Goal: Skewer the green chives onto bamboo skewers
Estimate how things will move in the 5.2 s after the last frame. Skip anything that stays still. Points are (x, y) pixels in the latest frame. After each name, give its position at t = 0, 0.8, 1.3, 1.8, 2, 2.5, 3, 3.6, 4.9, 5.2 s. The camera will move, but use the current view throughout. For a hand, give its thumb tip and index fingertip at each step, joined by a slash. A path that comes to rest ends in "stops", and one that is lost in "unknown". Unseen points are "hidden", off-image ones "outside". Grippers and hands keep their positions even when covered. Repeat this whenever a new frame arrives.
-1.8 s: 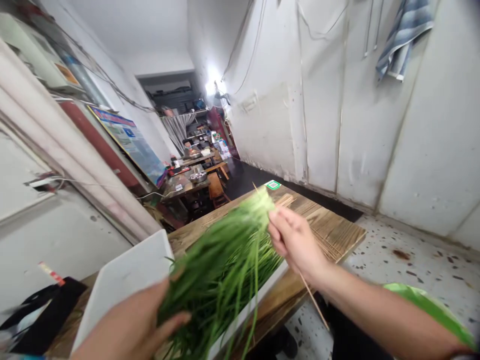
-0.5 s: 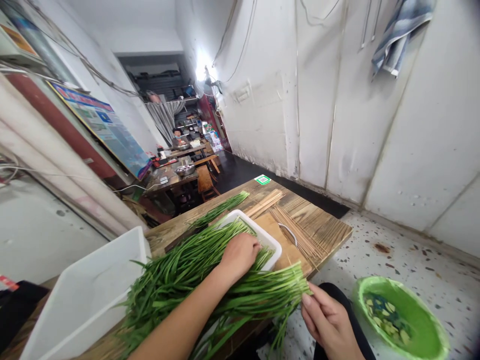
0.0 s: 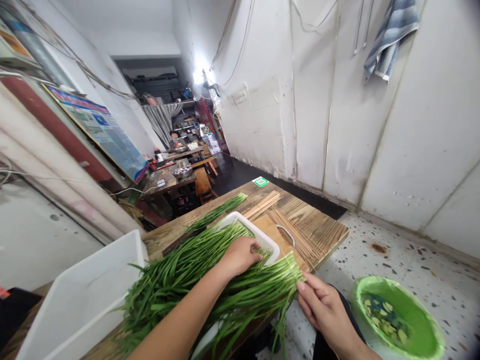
bunch of green chives on a bamboo skewer: (259, 291) (258, 288) (255, 281) (254, 280) (254, 280) (254, 280) (254, 279) (252, 282) hidden (255, 303)
left hand: (263, 257)/(261, 251) (260, 248)/(260, 252) (264, 237)/(265, 233) (265, 237)/(266, 234) (265, 238)/(265, 233) (264, 239)/(265, 234) (264, 240)/(266, 236) (269, 246)/(276, 247) (266, 257)/(266, 262) (261, 261)/(262, 264)
right hand: (298, 282)/(289, 286) (297, 275)/(291, 284) (286, 256)/(292, 271) (285, 257)/(291, 271) (285, 257)/(291, 271) (285, 257)/(289, 271) (282, 258)/(279, 264) (284, 272)/(274, 264) unknown

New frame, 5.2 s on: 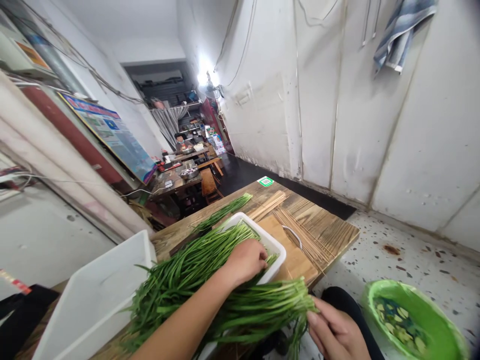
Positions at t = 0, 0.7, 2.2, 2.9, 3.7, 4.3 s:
bunch of green chives on a bamboo skewer: (261, 308) (265, 302) (265, 287) (266, 290) (258, 291) (258, 297)
left hand: (267, 264)/(267, 267) (265, 264)/(264, 266) (274, 245)/(274, 242) (274, 247)/(275, 244) (258, 247)/(266, 242) (247, 251)/(249, 255)
right hand: (305, 312)/(291, 305) (306, 301)/(295, 296) (295, 270)/(293, 281) (296, 271)/(290, 280) (297, 281)/(288, 281) (300, 296)/(291, 290)

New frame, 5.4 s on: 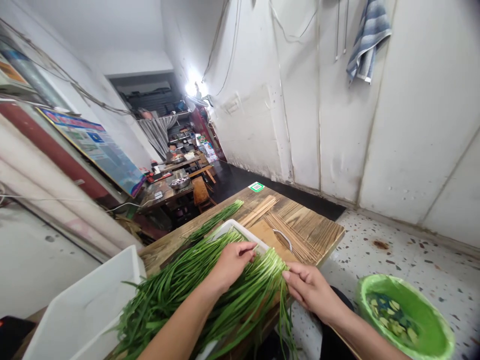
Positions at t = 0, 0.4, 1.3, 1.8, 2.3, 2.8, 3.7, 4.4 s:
left hand: (256, 252)/(261, 246) (256, 249)/(257, 244) (258, 250)/(260, 244) (259, 250)/(260, 244) (260, 254)/(266, 249) (239, 251)/(243, 255) (236, 251)/(238, 258) (236, 246)/(237, 248)
right hand: (282, 275)/(277, 279) (281, 266)/(277, 274) (281, 268)/(278, 276) (281, 268)/(277, 277) (280, 265)/(281, 279) (285, 276)/(279, 285) stops

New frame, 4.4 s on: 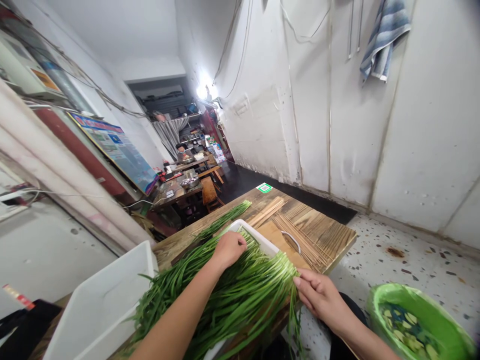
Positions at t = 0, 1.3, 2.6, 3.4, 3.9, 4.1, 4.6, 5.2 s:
left hand: (245, 246)/(246, 248) (269, 249)/(269, 246) (274, 256)/(276, 266) (249, 249)/(250, 251) (243, 246)/(249, 240) (242, 239)/(244, 236) (246, 235)/(248, 240) (266, 245)/(267, 247)
right hand: (294, 277)/(291, 288) (291, 270)/(285, 277) (289, 278)/(289, 288) (290, 285)/(284, 282) (290, 283)/(286, 287) (291, 284)/(292, 292) (289, 278)/(293, 289) (288, 269)/(291, 286)

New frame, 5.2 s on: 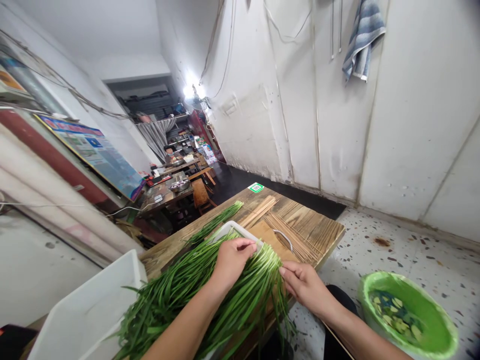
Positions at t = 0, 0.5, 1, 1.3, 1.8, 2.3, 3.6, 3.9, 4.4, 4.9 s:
bunch of green chives on a bamboo skewer: (247, 288) (248, 287) (248, 287) (248, 287) (248, 288) (244, 288) (236, 283) (206, 261) (178, 219) (189, 243)
left hand: (256, 245)/(258, 247) (258, 245)/(259, 245) (258, 246)/(260, 245) (258, 246)/(259, 243) (259, 247)/(259, 244) (258, 249)/(260, 243) (251, 249)/(261, 236) (207, 221)/(220, 213) (149, 183)/(175, 167) (169, 209)/(192, 198)
right hand: (278, 268)/(282, 284) (279, 268)/(283, 285) (277, 269)/(284, 284) (278, 269)/(286, 284) (278, 269)/(285, 286) (277, 268)/(281, 283) (271, 258)/(267, 269) (235, 215)/(232, 220) (173, 154)/(172, 169) (213, 212)/(212, 219)

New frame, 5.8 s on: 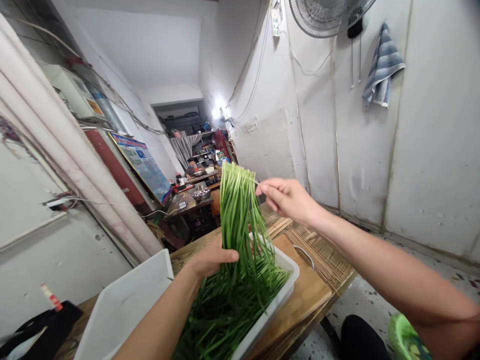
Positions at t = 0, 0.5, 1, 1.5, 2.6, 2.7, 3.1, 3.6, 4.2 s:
bunch of green chives on a bamboo skewer: (240, 222) (230, 199) (235, 225) (238, 227) (234, 225) stops
thin bamboo skewer: hidden hidden hidden hidden hidden (324, 257) (339, 285) (331, 315) (318, 303)
left hand: (238, 255)/(253, 232) (245, 215)/(250, 216) (229, 232)/(230, 224) (230, 232)/(231, 224) (236, 249)/(238, 248) (236, 250)/(238, 249) (259, 264)/(263, 265) (270, 282)/(274, 284) (243, 337)/(248, 294)
right hand: (262, 190)/(256, 199) (239, 160)/(234, 166) unknown

